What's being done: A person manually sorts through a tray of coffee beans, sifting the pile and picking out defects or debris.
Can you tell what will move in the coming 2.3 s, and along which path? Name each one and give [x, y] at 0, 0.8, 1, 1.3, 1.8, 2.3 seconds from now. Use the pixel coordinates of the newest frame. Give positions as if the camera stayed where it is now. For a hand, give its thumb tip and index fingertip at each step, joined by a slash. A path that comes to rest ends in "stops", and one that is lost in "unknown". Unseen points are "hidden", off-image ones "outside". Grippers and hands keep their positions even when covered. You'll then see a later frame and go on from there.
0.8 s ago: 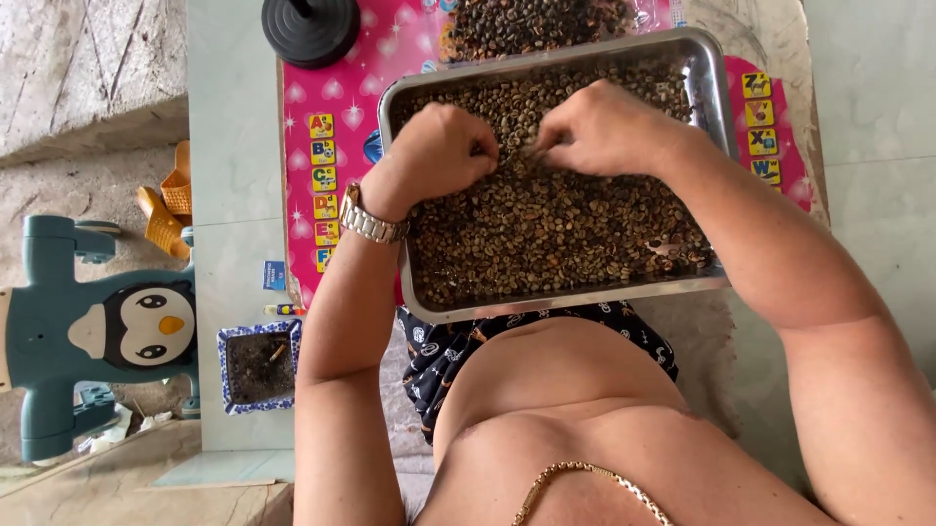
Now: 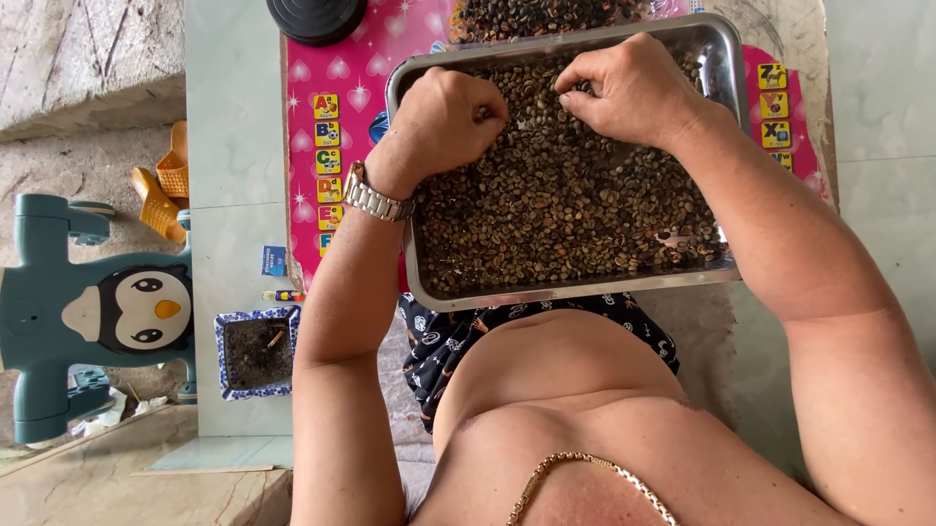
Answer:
left hand: [484, 123]/[504, 121] [510, 105]/[503, 104] [505, 76]/[510, 73] [479, 52]/[479, 72] outside/[495, 22] [460, 184]/[461, 173]
right hand: [569, 93]/[559, 87] [564, 99]/[550, 83] [557, 84]/[545, 71] [563, 77]/[550, 77] outside/[569, 15] [575, 175]/[566, 137]

